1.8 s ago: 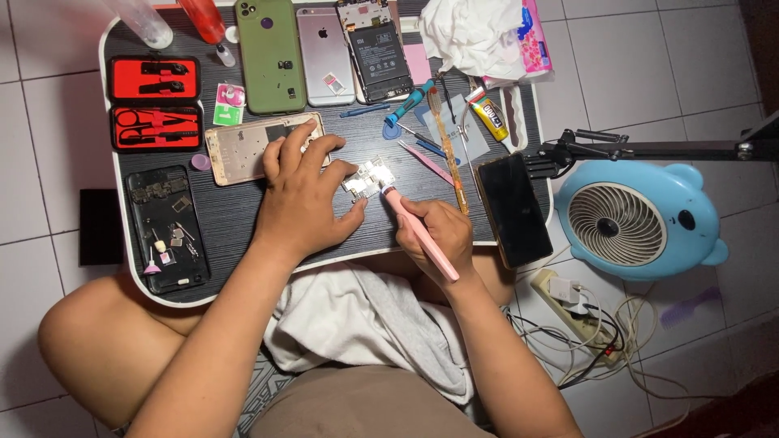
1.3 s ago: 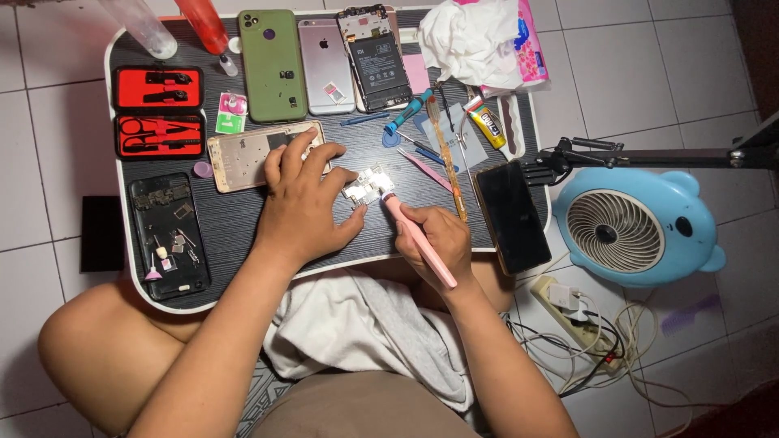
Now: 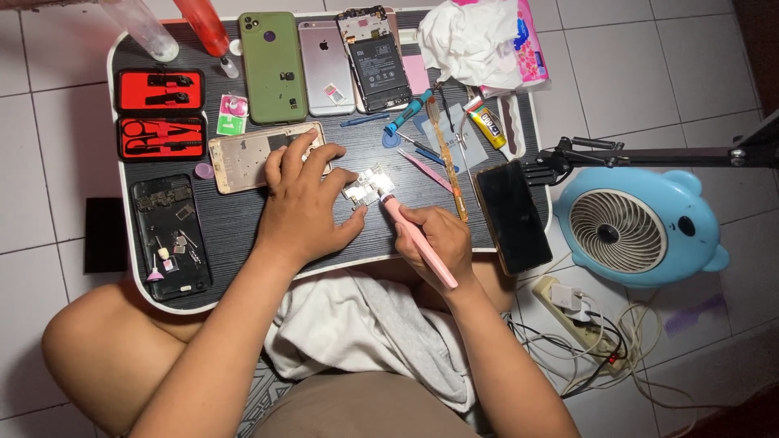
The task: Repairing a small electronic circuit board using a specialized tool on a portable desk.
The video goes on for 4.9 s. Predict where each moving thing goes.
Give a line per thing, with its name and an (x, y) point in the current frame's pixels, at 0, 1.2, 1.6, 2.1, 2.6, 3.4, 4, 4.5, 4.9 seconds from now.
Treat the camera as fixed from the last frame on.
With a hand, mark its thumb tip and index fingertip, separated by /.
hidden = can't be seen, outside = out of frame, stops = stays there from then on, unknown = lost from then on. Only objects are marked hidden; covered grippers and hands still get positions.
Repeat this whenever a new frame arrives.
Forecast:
left hand: (361, 208)/(351, 179) (360, 208)/(351, 179) (360, 208)/(351, 180) (362, 208)/(351, 180) (362, 208)/(351, 180) (362, 208)/(351, 180) (361, 208)/(352, 180) (362, 208)/(350, 178) (365, 205)/(366, 164)

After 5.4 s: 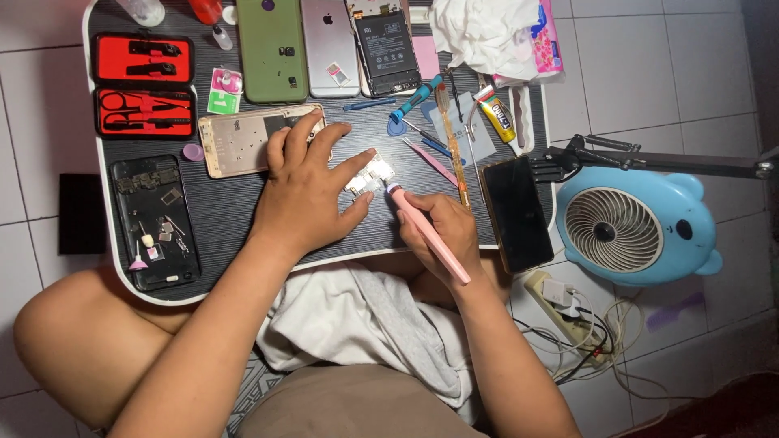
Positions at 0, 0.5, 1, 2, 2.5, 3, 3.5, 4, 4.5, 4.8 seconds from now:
left hand: (366, 193)/(370, 156) (366, 192)/(370, 158) (366, 194)/(370, 158) (367, 188)/(372, 147) (399, 343)/(398, 339) (377, 195)/(388, 150) (365, 195)/(374, 154) stops

